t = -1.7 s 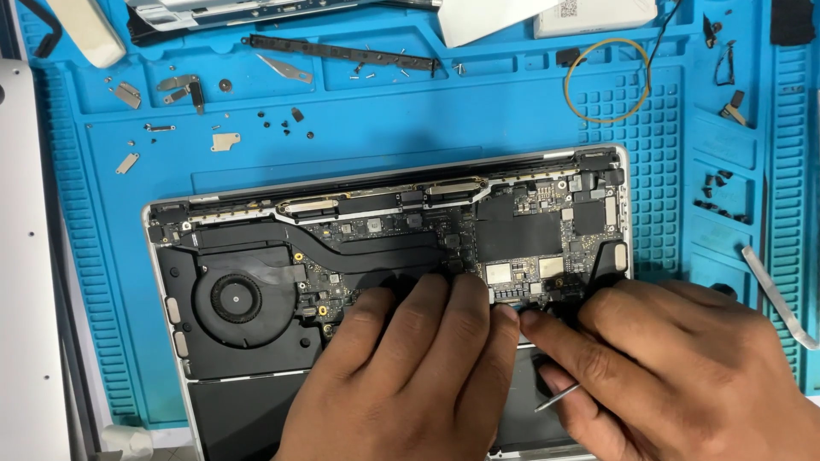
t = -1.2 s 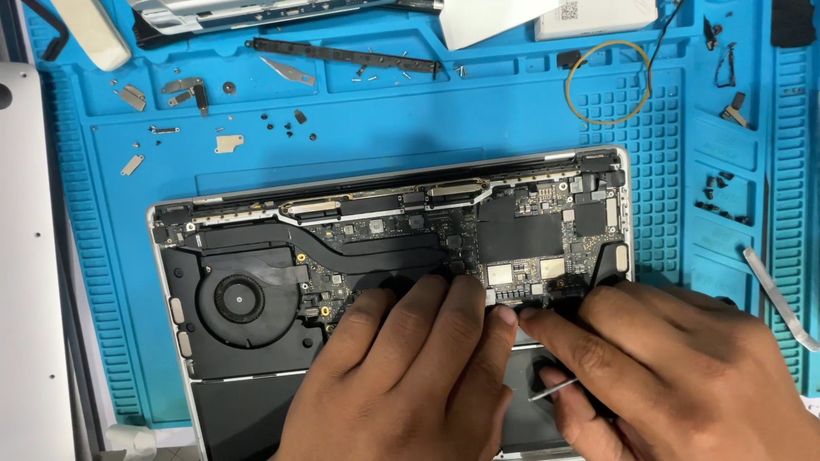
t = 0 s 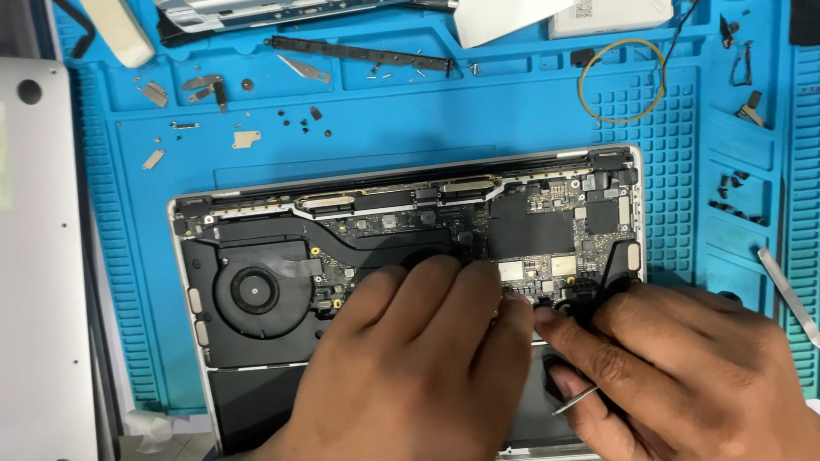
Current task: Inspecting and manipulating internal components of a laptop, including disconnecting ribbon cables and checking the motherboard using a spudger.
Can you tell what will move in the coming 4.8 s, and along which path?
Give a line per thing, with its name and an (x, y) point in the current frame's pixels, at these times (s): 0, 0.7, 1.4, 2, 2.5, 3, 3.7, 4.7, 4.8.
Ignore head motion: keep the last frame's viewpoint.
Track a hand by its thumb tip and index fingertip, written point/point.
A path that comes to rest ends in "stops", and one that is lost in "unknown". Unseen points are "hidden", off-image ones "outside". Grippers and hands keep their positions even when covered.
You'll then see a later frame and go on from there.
metal-tipped tweezers: (580, 397) (635, 416) (620, 416) (667, 412) (651, 369) (645, 400) (632, 388) (641, 395) (639, 400)
left hand: (522, 307)/(507, 306) (528, 305)/(514, 345) (531, 320)/(498, 324) (531, 338)/(530, 304) (531, 331)/(534, 305) (532, 324)/(536, 304) (534, 334)/(534, 303) (531, 331)/(530, 306) (529, 339)/(546, 299)
right hand: (565, 371)/(546, 323) (605, 362)/(586, 319) (593, 364)/(577, 333) (631, 356)/(616, 319) (633, 363)/(620, 289) (628, 372)/(607, 313) (620, 364)/(594, 308) (614, 360)/(603, 307) (620, 361)/(598, 316)

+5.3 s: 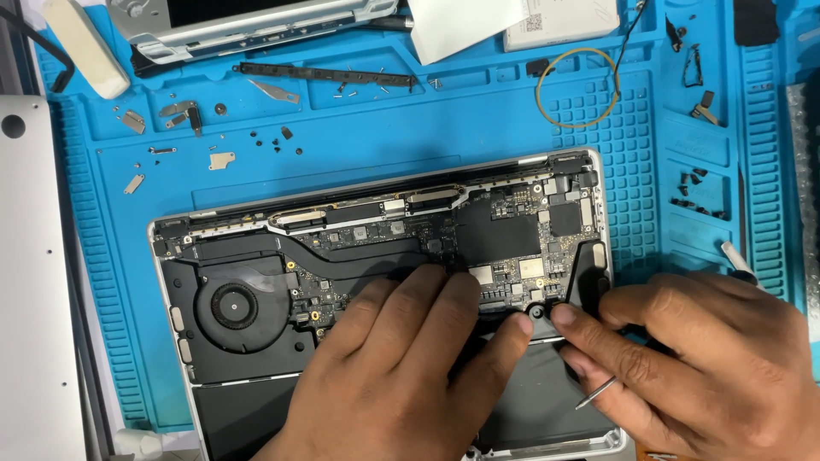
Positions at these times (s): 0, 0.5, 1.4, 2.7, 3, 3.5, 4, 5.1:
metal-tipped tweezers: (600, 391) (598, 388) (528, 395) (486, 405) (474, 404) (479, 410) hidden hidden
left hand: (534, 336)/(506, 311) (533, 347)/(523, 317) (207, 373)/(220, 331) (206, 398)/(183, 325) (203, 398)/(181, 326) (180, 402)/(166, 334) (203, 418)/(209, 353) (198, 428)/(199, 364)
right hand: (581, 355)/(558, 314) (581, 352)/(560, 312) (511, 376)/(493, 317) (480, 394)/(448, 310) (480, 392)/(431, 317) (464, 394)/(442, 324) (721, 406)/(740, 366) (759, 354)/(699, 368)

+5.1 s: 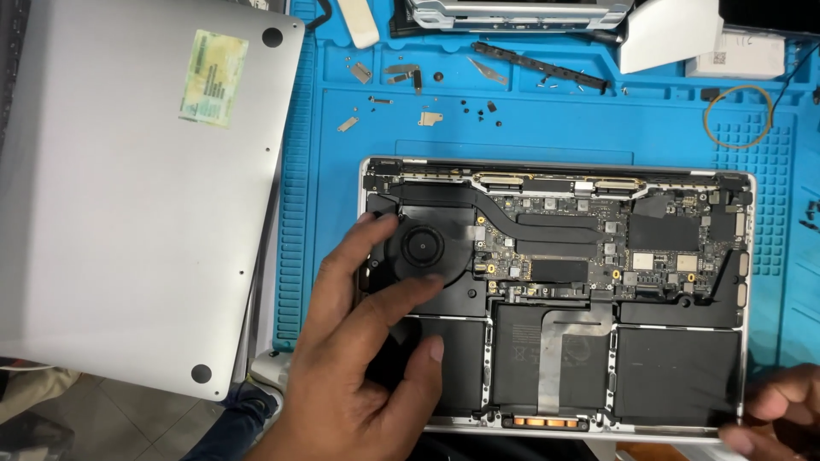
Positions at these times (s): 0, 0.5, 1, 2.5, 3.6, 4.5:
black precision screwdriver: hidden hidden hidden (781, 124) (768, 321) (782, 313)
left hand: (430, 341)/(436, 284) (490, 348)/(491, 283) (490, 331)/(494, 282) (366, 82)/(387, 88) (567, 299)/(573, 304) (582, 303)/(589, 298)
right hand: (816, 386)/(750, 397) (702, 450)/(737, 419) (729, 379)/(760, 370) (757, 159)/(766, 92) outside outside/(816, 291)

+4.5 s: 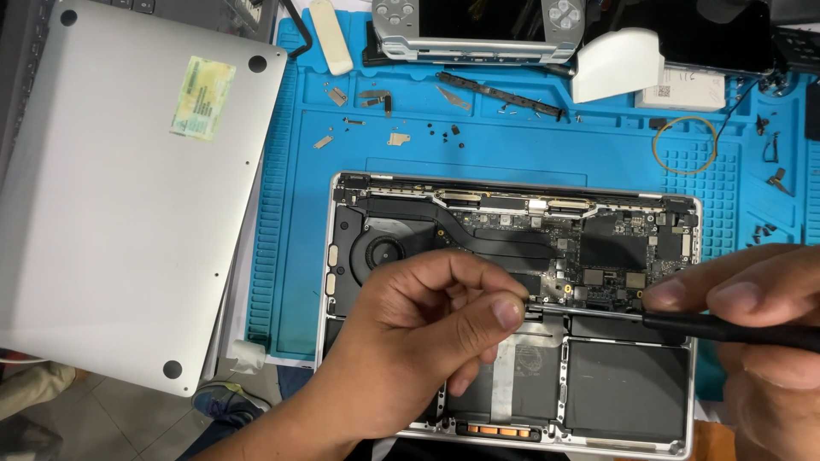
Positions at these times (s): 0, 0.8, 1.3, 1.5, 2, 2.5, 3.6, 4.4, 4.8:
black precision screwdriver: (711, 328) (677, 297) (611, 332) (599, 335) (574, 305) (576, 308) (593, 342) (591, 346) (577, 327)
left hand: (513, 309)/(522, 305) (478, 327)/(510, 297) (484, 429)/(464, 333) outside/(467, 341) (423, 410)/(469, 346) (443, 429)/(467, 346) (492, 412)/(465, 349) (456, 339)/(465, 314) (459, 338)/(475, 325)
right hand: (770, 324)/(741, 307) (627, 313)/(657, 273) (573, 342)/(564, 296) (566, 349)/(548, 293) (542, 348)/(585, 309) (574, 341)/(585, 297) (568, 389)/(646, 387) (540, 390)/(601, 367) (562, 381)/(618, 364)

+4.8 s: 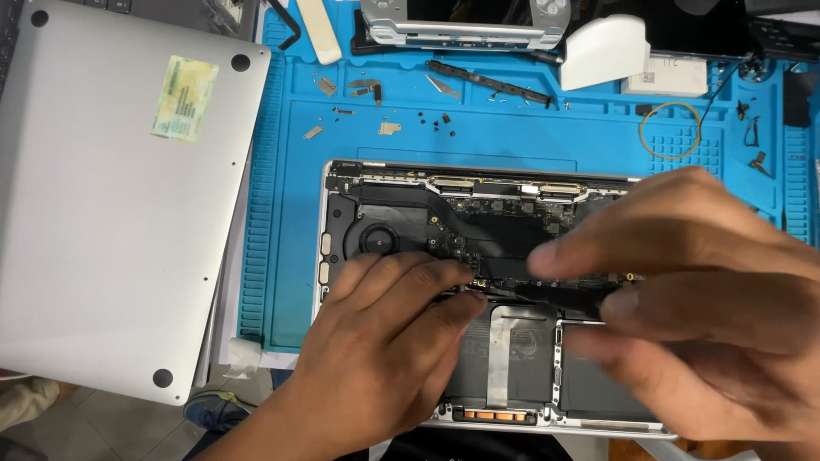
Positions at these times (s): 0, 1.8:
silver laptop bottom cover: (113, 201) (67, 211)
left hand: (458, 317)/(474, 304) (71, 400)/(93, 443)

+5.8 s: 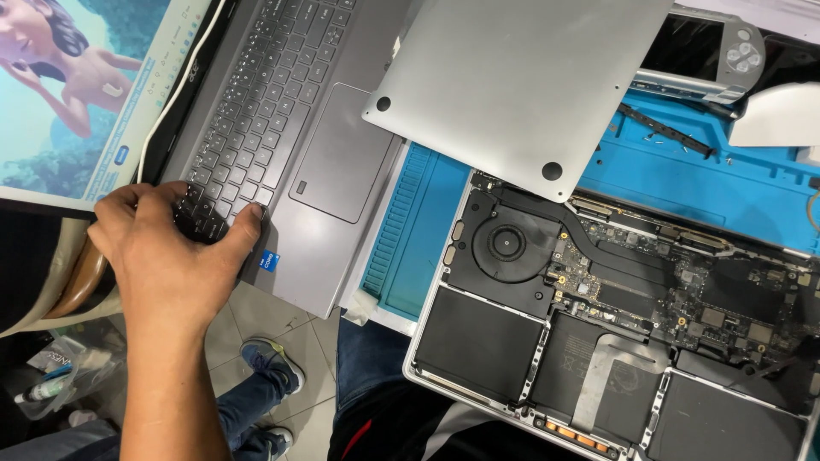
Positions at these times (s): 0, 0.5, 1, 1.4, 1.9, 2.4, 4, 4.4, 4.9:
black precision screwdriver: hidden hidden outside outside outside outside outside outside (797, 290)
silver laptop bottom cover: (525, 70) (525, 70) (525, 70) (525, 70) (525, 70) (498, 57) (350, 156) stops
left hand: (250, 211)/(184, 191) (253, 217)/(186, 194) (256, 204)/(187, 189) (252, 208)/(196, 196) (428, 186)/(459, 188) (448, 133)/(446, 152) unknown

